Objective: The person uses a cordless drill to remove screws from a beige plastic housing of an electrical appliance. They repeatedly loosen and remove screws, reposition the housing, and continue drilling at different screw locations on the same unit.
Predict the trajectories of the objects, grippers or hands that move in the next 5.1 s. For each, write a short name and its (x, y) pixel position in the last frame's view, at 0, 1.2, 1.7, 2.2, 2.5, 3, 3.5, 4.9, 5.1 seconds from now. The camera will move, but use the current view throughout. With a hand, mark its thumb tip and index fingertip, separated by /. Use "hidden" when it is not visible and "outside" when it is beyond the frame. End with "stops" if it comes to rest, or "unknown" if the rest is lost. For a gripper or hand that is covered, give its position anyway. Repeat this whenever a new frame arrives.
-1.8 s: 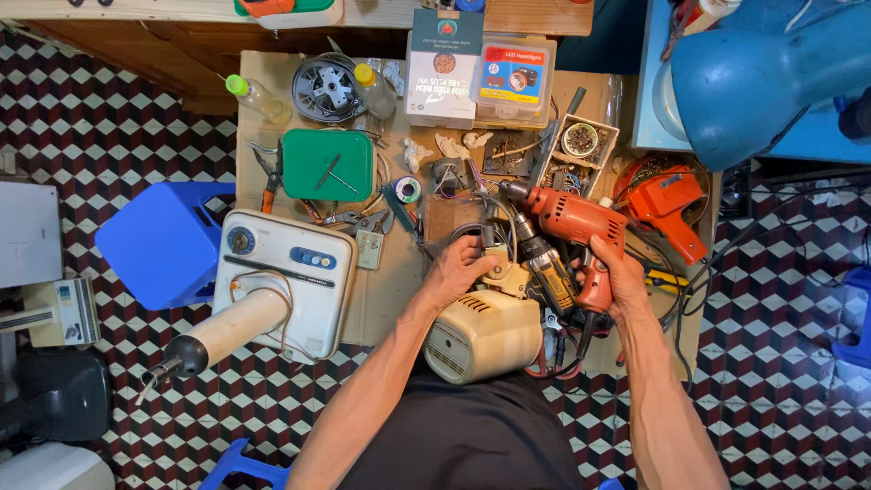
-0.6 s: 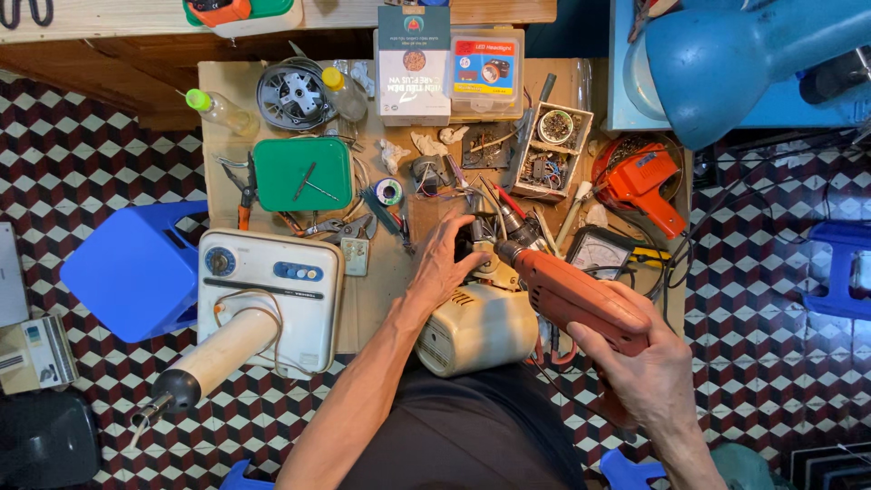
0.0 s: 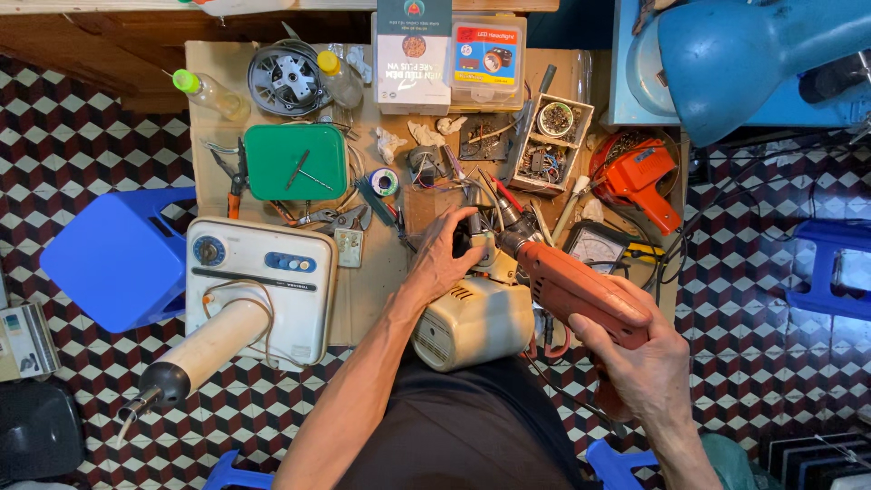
red-orange corded power drill: (578, 291) (549, 273) (513, 239) (519, 239) (530, 241) (527, 238) (489, 216) (478, 238) (482, 239)
beige plastic fan motor housing with bracket: (474, 324) (475, 319) (481, 316) (480, 315) (482, 313) (484, 312) (484, 311) (487, 305) (488, 305)
left hand: (483, 251)/(473, 209) (493, 251)/(473, 208) (496, 247)/(473, 207) (495, 243)/(474, 204) (498, 245)/(475, 203) stops
right hand: (579, 325)/(605, 284) (538, 307)/(581, 259) (499, 263)/(533, 214) (506, 266)/(546, 214) (514, 274)/(560, 222) (511, 267)/(554, 223) (476, 246)/(513, 204) (470, 268)/(493, 202) (475, 271)/(498, 206)

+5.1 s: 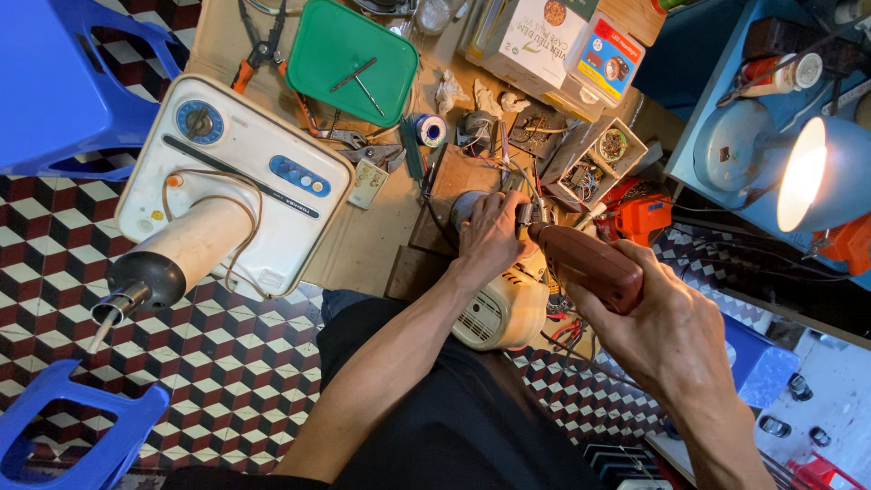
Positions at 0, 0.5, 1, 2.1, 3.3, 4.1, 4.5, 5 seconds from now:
red-orange corded power drill: (588, 264) (616, 283) (622, 279) (638, 268) (633, 300) (651, 302) (657, 294) (654, 295)
beige plastic fan motor housing with bracket: (501, 306) (504, 307) (501, 307) (498, 308) (596, 382) stops
left hand: (532, 248)/(525, 201) (536, 248)/(530, 201) (533, 251)/(528, 203) (521, 251)/(514, 197) (592, 203)/(583, 198) (603, 184)/(595, 188) (680, 167)/(675, 199) (719, 184)/(685, 215)
right hand: (574, 295)/(613, 238) (605, 313)/(650, 264) (605, 308)/(652, 254) (677, 259)/(648, 253) (681, 329)/(647, 294) (689, 330)/(654, 296) (695, 320)/(653, 286) (685, 314)/(640, 283)

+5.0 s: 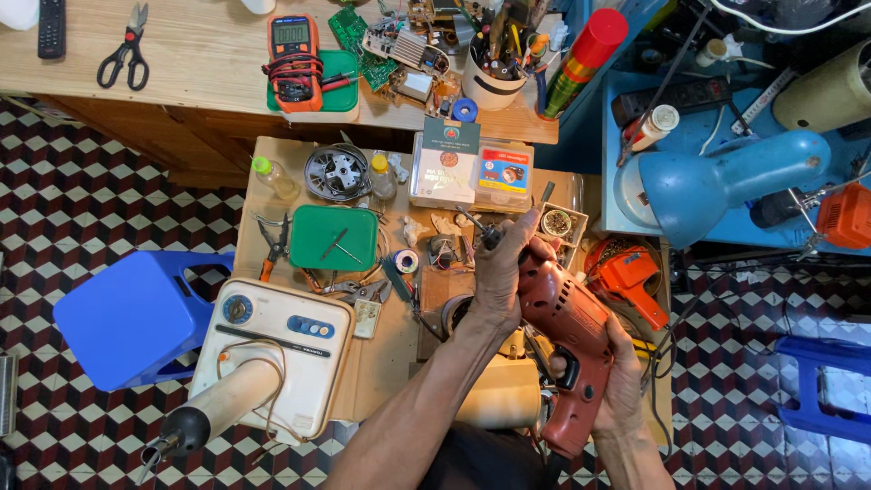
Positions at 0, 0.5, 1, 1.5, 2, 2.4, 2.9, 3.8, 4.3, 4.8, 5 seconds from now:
red-orange corded power drill: (562, 310) (553, 318) (547, 335) (619, 335) (596, 371) (600, 376) (587, 379) (575, 374) (539, 331) (531, 329) (555, 343)
beige plastic fan motor housing with bracket: (495, 392) (495, 392) (495, 392) (495, 392) (484, 381) (490, 380) (471, 393) (448, 367) (454, 366) (439, 363) (442, 358)
left hand: (530, 216)/(530, 243) (533, 244)/(530, 261) (531, 258)/(519, 273) (441, 311)/(430, 318) (462, 408)/(433, 352) (465, 403)/(434, 345) (415, 401)/(405, 338) (405, 376)/(401, 324) (413, 357)/(391, 307) (418, 374)/(411, 349) (446, 386)/(396, 321)
right hand: (613, 320)/(575, 308) (600, 326)/(554, 321) (593, 334)/(543, 332) (656, 347)/(634, 327) (620, 387)/(617, 374) (620, 398)/(626, 391) (607, 405)/(615, 384) (592, 401)/(599, 378) (563, 334)/(543, 322) (554, 330)/(536, 318) (569, 358)/(579, 343)

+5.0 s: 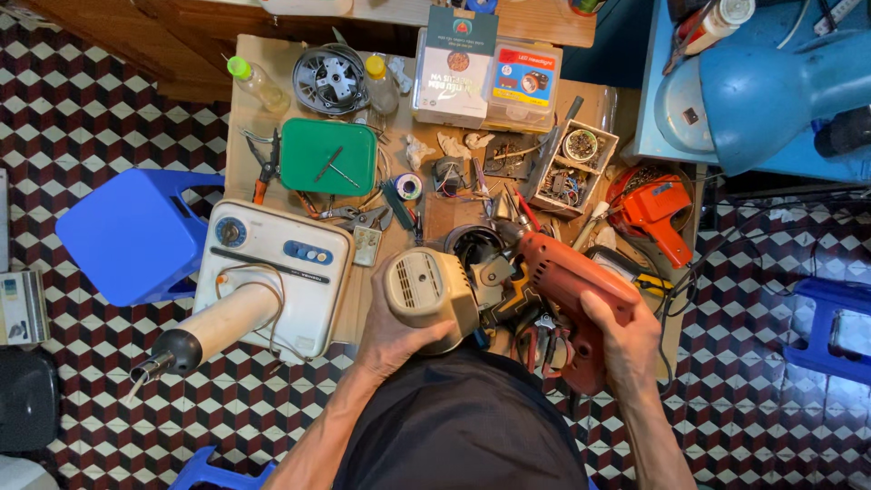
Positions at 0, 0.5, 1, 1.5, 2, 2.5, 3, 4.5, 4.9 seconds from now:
red-orange corded power drill: (574, 282) (594, 330) (587, 324) (591, 321) (585, 321) (581, 319) (577, 291) (574, 286) (572, 283)
left hand: (450, 324)/(398, 253) (442, 314)/(383, 258) (439, 313)/(385, 258) (428, 303)/(418, 274) (420, 297)/(412, 268) (426, 300)/(412, 266) (430, 302)/(414, 265) (440, 306)/(390, 265) (442, 306)/(392, 265)
right hand: (589, 299)/(601, 283) (598, 363)/(627, 325) (587, 352)/(615, 314) (593, 346)/(621, 311) (584, 348)/(612, 311) (579, 346)/(607, 308) (572, 315)/(600, 276) (567, 307)/(601, 276) (567, 307)/(601, 274)

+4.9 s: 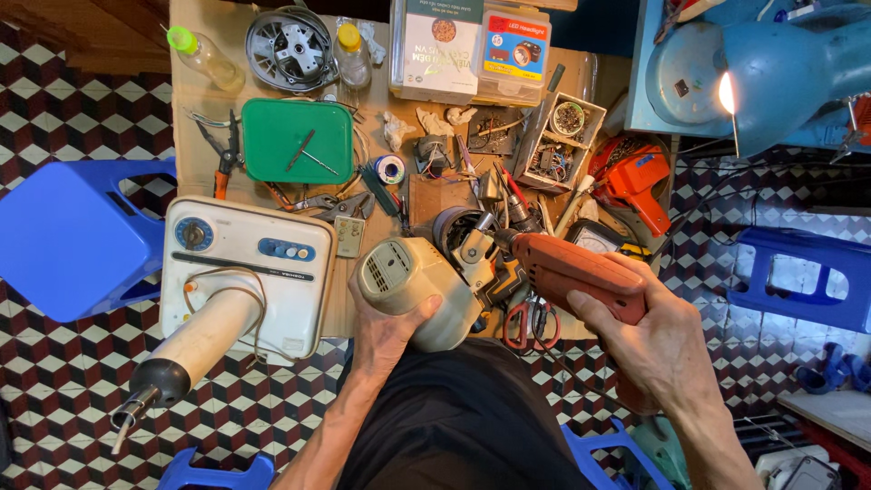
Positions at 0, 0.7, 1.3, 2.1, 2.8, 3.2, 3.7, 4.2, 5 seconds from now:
red-orange corded power drill: (576, 274) (561, 254) (553, 245) (544, 239) (538, 241) (550, 270) (567, 292) (569, 290) (585, 277)
right hand: (575, 301)/(602, 261) (547, 270)/(582, 234) (538, 263)/(576, 230) (528, 252)/(555, 226) (520, 255)/(552, 223) (534, 291)/(565, 249) (566, 315)/(596, 280) (567, 317)/(596, 282) (592, 289)/(603, 273)

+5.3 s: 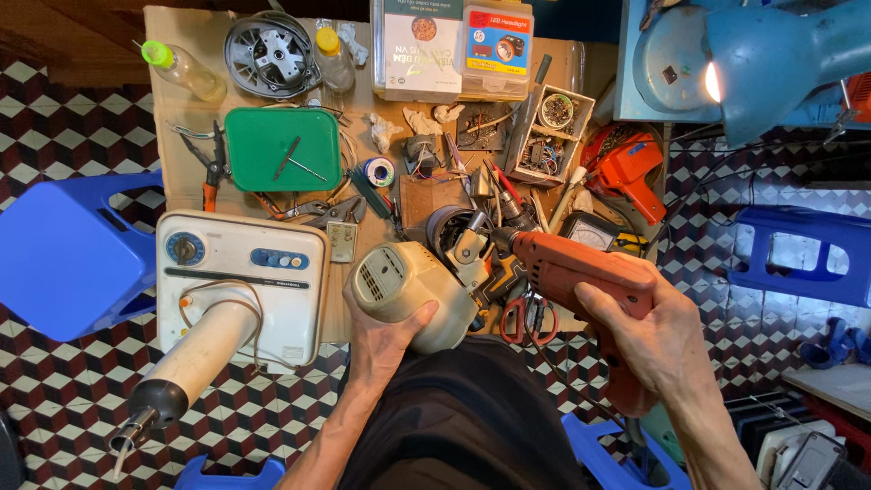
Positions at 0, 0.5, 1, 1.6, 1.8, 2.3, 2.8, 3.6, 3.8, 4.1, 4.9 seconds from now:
left hand: (434, 309)/(369, 267) (433, 308)/(370, 265) (432, 308)/(369, 267) (438, 312)/(370, 270) (438, 311)/(370, 270) (432, 309)/(369, 268) (426, 308)/(400, 272) (427, 309)/(403, 272) (427, 308)/(394, 270) (430, 310)/(374, 269) (432, 311)/(383, 268)
right hand: (587, 293)/(600, 268) (588, 298)/(605, 271) (579, 296)/(600, 268) (569, 304)/(595, 266) (576, 300)/(597, 266) (580, 294)/(598, 270) (581, 290)/(592, 265) (586, 305)/(597, 278) (584, 303)/(597, 278) (577, 301)/(594, 268) (576, 295)/(596, 261)

